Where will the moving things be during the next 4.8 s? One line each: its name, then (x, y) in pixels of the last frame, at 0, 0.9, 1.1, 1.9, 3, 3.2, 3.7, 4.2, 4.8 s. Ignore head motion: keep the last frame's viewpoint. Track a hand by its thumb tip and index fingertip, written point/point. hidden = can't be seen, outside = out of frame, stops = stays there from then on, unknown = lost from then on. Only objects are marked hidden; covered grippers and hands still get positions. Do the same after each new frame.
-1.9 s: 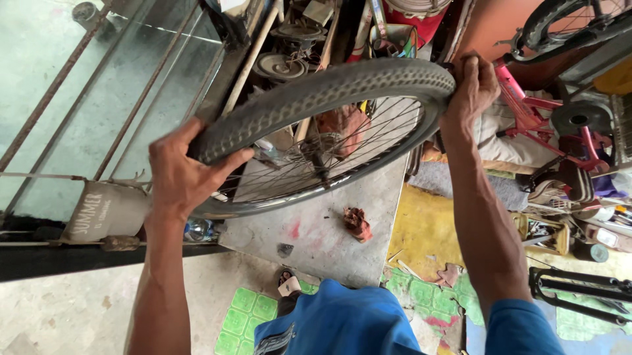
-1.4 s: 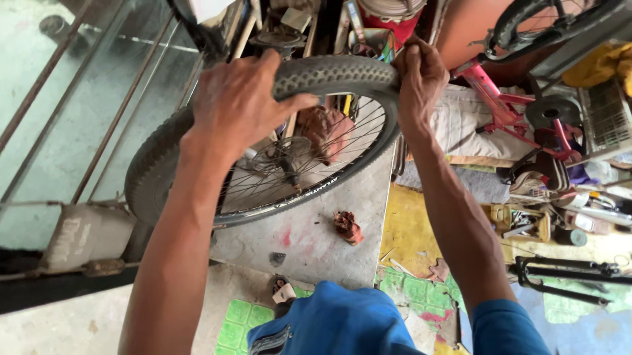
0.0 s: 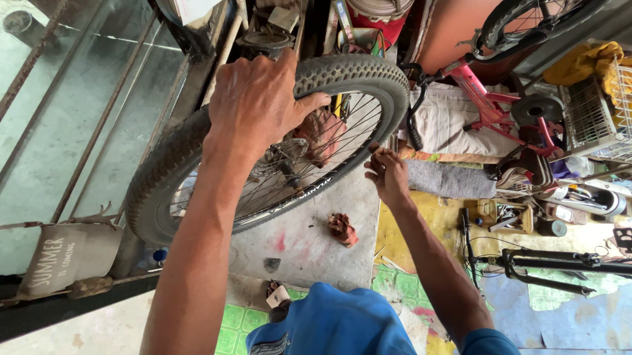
small brown piece of sandpaper: (374, 147) (320, 163) (365, 130) (363, 115) (352, 109) (314, 162) (312, 152) (348, 115) (358, 99)
left hand: (326, 102)/(284, 71) (331, 101)/(291, 55) (325, 101)/(287, 54) (326, 102)/(285, 70) (331, 97)/(292, 56) (333, 96)/(294, 66) (321, 96)/(281, 68) (324, 98)/(288, 50) (322, 96)/(283, 70)
right hand: (379, 156)/(373, 149) (334, 155)/(332, 139) (370, 139)/(356, 126) (367, 129)/(360, 122) (361, 123)/(346, 105) (331, 173)/(314, 154) (327, 161)/(305, 147) (360, 123)/(340, 110) (366, 107)/(359, 101)

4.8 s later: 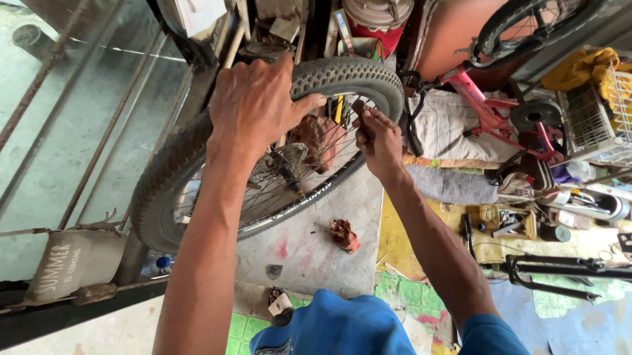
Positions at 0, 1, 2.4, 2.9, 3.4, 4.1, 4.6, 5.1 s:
small brown piece of sandpaper: (358, 106) (328, 147) (334, 131) (327, 133) (360, 115) (349, 127) (370, 113) (348, 127)
left hand: (323, 103)/(285, 79) (331, 103)/(293, 55) (319, 101)/(276, 80) (314, 99)/(272, 81) (318, 103)/(275, 79) (316, 104)/(275, 84) (326, 106)/(284, 65) (320, 101)/(277, 76)
right hand: (366, 114)/(359, 108) (331, 146)/(324, 151) (330, 134)/(331, 136) (333, 133)/(325, 133) (368, 120)/(361, 116) (352, 121)/(343, 131) (369, 113)/(361, 120) (351, 123)/(341, 136)

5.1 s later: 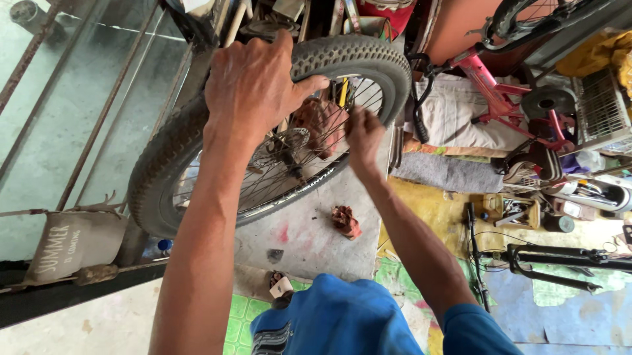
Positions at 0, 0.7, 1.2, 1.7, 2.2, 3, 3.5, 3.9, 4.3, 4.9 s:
small brown piece of sandpaper: (353, 111) (323, 141) (302, 155) (314, 151) (350, 143) (316, 151) (314, 151) (337, 158) (327, 147) (358, 129)
left hand: (324, 83)/(279, 55) (321, 83)/(275, 58) (324, 80)/(280, 50) (316, 79)/(272, 56) (317, 79)/(273, 60) (321, 81)/(276, 56) (305, 78)/(259, 47) (296, 77)/(252, 52) (295, 78)/(251, 50) (307, 81)/(263, 47)
right hand: (356, 107)/(345, 121) (326, 142)/(319, 147) (309, 161)/(307, 140) (326, 155)/(311, 142) (341, 141)/(343, 141) (328, 153)/(317, 141) (320, 162)/(308, 149) (344, 161)/(330, 156) (340, 145)/(331, 134) (357, 131)/(353, 123)

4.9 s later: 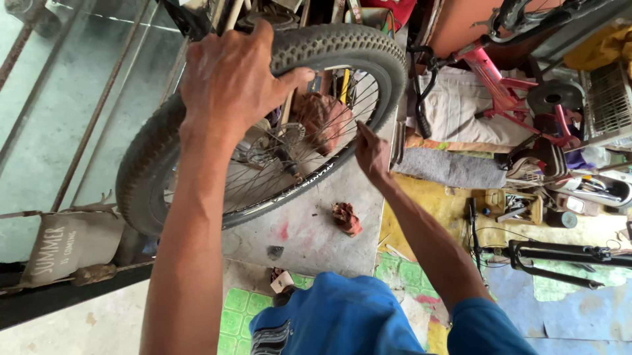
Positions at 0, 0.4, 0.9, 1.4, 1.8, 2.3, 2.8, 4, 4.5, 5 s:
small brown piece of sandpaper: (359, 124) (365, 120) (323, 149) (334, 145) (365, 121) (364, 121) (354, 125) (321, 149) (352, 132) (350, 129)
right hand: (358, 127)/(354, 118) (369, 113)/(366, 111) (324, 141)/(323, 149) (336, 137)/(329, 137) (364, 111)/(359, 109) (360, 107)/(355, 110) (354, 115)/(349, 124) (327, 147)/(317, 128) (358, 135)/(347, 117) (353, 127)/(350, 111)

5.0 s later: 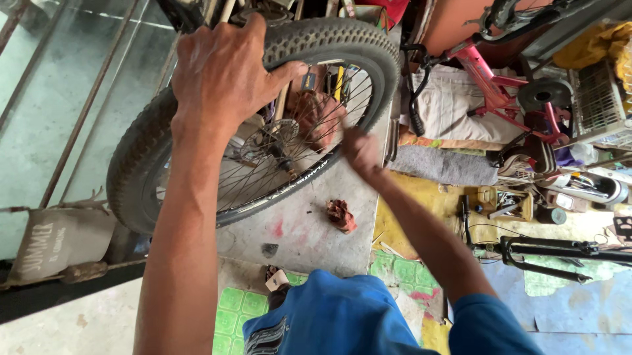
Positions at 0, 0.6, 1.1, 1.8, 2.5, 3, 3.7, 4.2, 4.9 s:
small brown piece of sandpaper: (345, 126) (299, 153) (299, 157) (346, 145) (343, 149) (353, 125) (358, 113) (355, 114) (322, 140)
left hand: (299, 70)/(254, 44) (296, 71)/(247, 36) (291, 68)/(243, 31) (287, 73)/(238, 24) (293, 81)/(242, 48) (282, 78)/(232, 43) (287, 74)/(238, 33) (283, 71)/(236, 34) (303, 69)/(258, 46)
right hand: (347, 124)/(344, 109) (307, 168)/(300, 150) (303, 158)/(296, 158) (334, 144)/(325, 132) (343, 138)/(337, 140) (355, 126)/(350, 115) (362, 121)/(359, 107) (354, 128)/(349, 112) (327, 148)/(319, 139)

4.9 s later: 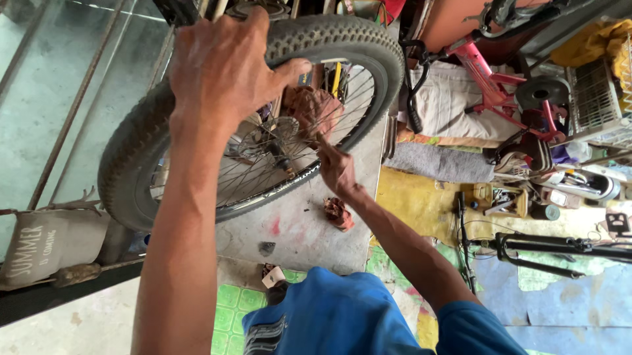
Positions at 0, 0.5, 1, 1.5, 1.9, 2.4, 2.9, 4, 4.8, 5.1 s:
small brown piece of sandpaper: (319, 137) (318, 138) (328, 132) (312, 141) (307, 147) (355, 91) (352, 92) (355, 96) (312, 139) (291, 147)
left hand: (301, 66)/(255, 42) (292, 65)/(241, 34) (283, 63)/(234, 36) (284, 63)/(234, 29) (286, 66)/(236, 24) (276, 69)/(226, 40) (281, 66)/(232, 38) (284, 66)/(234, 24) (283, 65)/(233, 36) (282, 65)/(231, 40)
right hand: (324, 145)/(316, 136) (328, 147)/(317, 135) (331, 137)/(323, 131) (314, 142)/(307, 139) (311, 145)/(303, 147) (360, 108)/(352, 104) (368, 101)/(364, 87) (355, 108)/(352, 100) (319, 140)/(309, 127) (305, 158)/(293, 144)

